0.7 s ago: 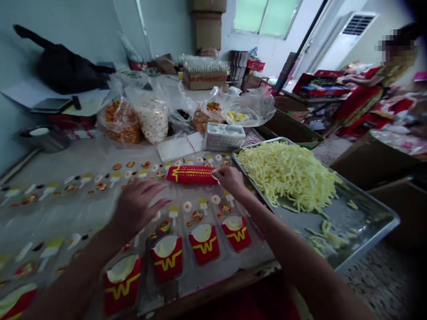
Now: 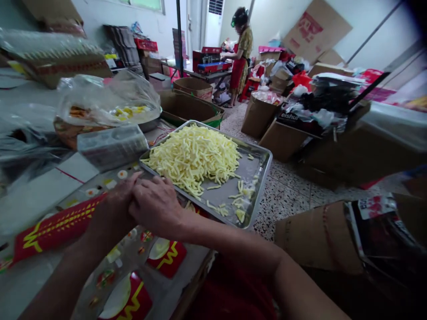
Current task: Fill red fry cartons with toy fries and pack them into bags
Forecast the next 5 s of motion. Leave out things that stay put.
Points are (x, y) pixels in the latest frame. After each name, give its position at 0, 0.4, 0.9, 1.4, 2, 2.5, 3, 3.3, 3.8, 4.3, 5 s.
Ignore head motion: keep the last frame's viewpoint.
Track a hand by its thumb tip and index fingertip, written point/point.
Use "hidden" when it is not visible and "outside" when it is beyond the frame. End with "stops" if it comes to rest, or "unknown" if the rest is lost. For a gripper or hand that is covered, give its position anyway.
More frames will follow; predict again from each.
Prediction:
red fry carton: hidden (171, 191) (192, 184) (190, 187) (191, 192) (203, 191) (215, 184) (224, 175) (218, 186) (218, 187) (206, 190)
handful of yellow toy fries: hidden hidden hidden hidden (248, 159) (244, 157) (245, 166) (237, 172) (242, 159) (224, 176) (208, 187)
left hand: (143, 200)/(135, 176) (188, 200)/(164, 170) (204, 193)/(187, 162) (201, 196)/(189, 168) (203, 201)/(190, 172) (211, 199)/(202, 171) (220, 187)/(213, 167) (233, 182)/(223, 154) (219, 196)/(215, 166) (220, 190)/(215, 163) (210, 190)/(207, 164)
right hand: (136, 201)/(140, 201) (236, 171)/(227, 168) (229, 174)/(226, 171) (234, 173)/(234, 174) (251, 160)/(249, 161) (245, 158)/(245, 156) (245, 162)/(244, 162) (237, 170)/(236, 169) (243, 157)/(239, 158) (230, 172)/(227, 173) (210, 188)/(207, 184)

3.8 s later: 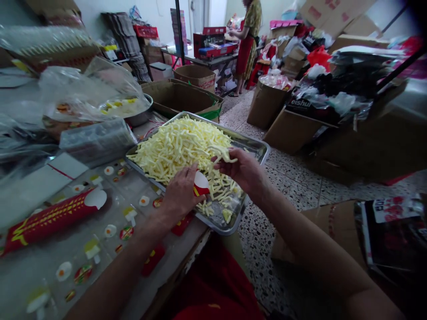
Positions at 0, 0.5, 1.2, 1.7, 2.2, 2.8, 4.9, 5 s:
red fry carton: (201, 185) (199, 186) (185, 190) (171, 195) (115, 245) (155, 230) hidden hidden
handful of yellow toy fries: (223, 156) (205, 174) (185, 187) (169, 197) (106, 248) (151, 233) hidden hidden
left hand: (203, 195)/(198, 163) (203, 189)/(196, 160) (191, 189)/(186, 162) (180, 202)/(161, 171) (137, 252)/(112, 216) (171, 240)/(150, 203) outside (72, 229)/(53, 204)
right hand: (224, 154)/(221, 154) (211, 170)/(209, 171) (186, 188)/(180, 184) (182, 204)/(183, 204) (148, 265)/(151, 255) (212, 195)/(212, 194) (81, 206)/(97, 210) (80, 205)/(95, 208)

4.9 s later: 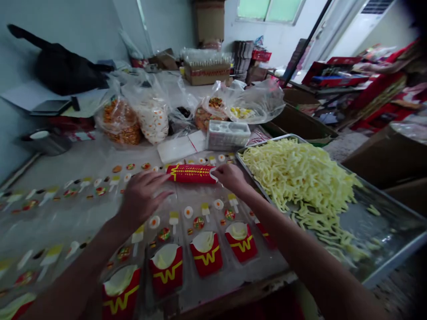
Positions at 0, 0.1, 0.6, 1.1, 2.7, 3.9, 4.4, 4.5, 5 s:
red fry carton: hidden hidden (233, 169) (251, 201) (325, 197) (293, 187) (292, 196) (287, 199) (321, 188)
handful of yellow toy fries: hidden hidden hidden hidden hidden hidden (289, 218) (292, 218) (325, 185)
left hand: (173, 192)/(170, 177) (203, 184)/(201, 163) (223, 184)/(225, 157) (254, 212)/(253, 182) (330, 214)/(337, 184) (300, 205)/(300, 171) (293, 210)/(299, 180) (287, 211)/(295, 184) (323, 204)/(324, 177)
right hand: (214, 173)/(218, 181) (210, 172)/(213, 178) (232, 172)/(233, 174) (350, 238)/(341, 233) (339, 198)/(332, 200) (315, 224)/(312, 222) (299, 226)/(295, 226) (303, 225)/(297, 222) (334, 192)/(324, 193)

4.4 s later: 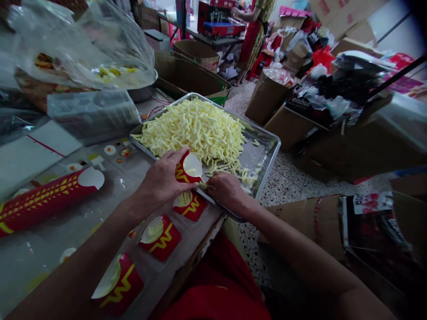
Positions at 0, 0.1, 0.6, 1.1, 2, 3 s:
red fry carton: (189, 169) (188, 173) (209, 149) (199, 156) (196, 180) outside
handful of yellow toy fries: (204, 186) (205, 184) (209, 146) hidden hidden hidden
left hand: (195, 183)/(190, 149) (191, 186)/(190, 155) (214, 164)/(208, 137) (208, 168)/(197, 137) (203, 191)/(196, 161) outside
right hand: (212, 188)/(210, 189) (213, 186)/(210, 185) (216, 150)/(212, 154) (210, 156)/(208, 154) (219, 173)/(220, 175) unknown

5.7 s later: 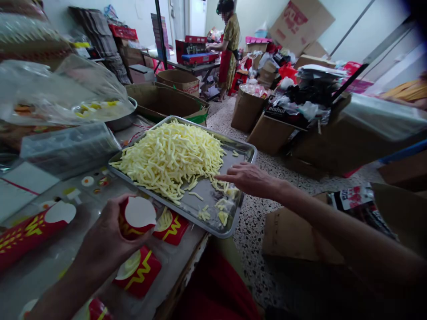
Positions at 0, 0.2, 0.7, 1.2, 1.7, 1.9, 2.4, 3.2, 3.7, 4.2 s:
red fry carton: (137, 218) (160, 214) (180, 208) (194, 194) (204, 183) (194, 179) (185, 184) (184, 170) (181, 180) (184, 183)
handful of yellow toy fries: hidden hidden hidden (223, 176) (203, 177) (195, 175) (184, 182) (181, 169) (179, 179) (181, 181)
left hand: (153, 224)/(138, 195) (167, 224)/(156, 192) (189, 218)/(178, 187) (195, 204)/(193, 183) (208, 191)/(205, 174) (203, 189)/(194, 167) (191, 196)/(183, 169) (196, 180)/(183, 153) (194, 191)/(180, 162) (195, 196)/(184, 164)
right hand: (233, 180)/(217, 182) (226, 183)/(213, 188) (220, 188)/(222, 190) (223, 176)/(225, 175) (208, 180)/(205, 177) (196, 182)/(196, 167) (207, 204)/(206, 207) (213, 169)/(213, 168) (222, 178)/(220, 177) (218, 190)/(217, 190)

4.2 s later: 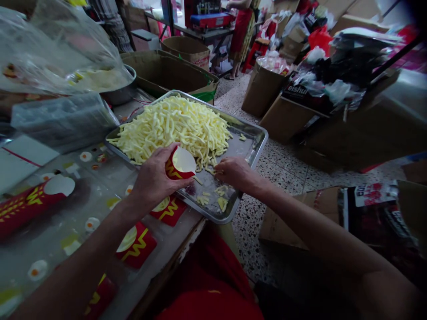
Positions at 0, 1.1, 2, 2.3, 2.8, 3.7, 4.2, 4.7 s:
red fry carton: (180, 164) (160, 159) (149, 184) (144, 191) outside hidden hidden hidden
left hand: (193, 179)/(181, 144) (181, 165)/(167, 143) (165, 193)/(147, 163) (156, 198)/(137, 172) outside unknown
right hand: (219, 175)/(218, 174) (167, 152)/(157, 144) (180, 171)/(182, 171) (139, 186)/(143, 189) outside (43, 275)/(26, 282) (39, 195)/(67, 198) (62, 180)/(69, 177)

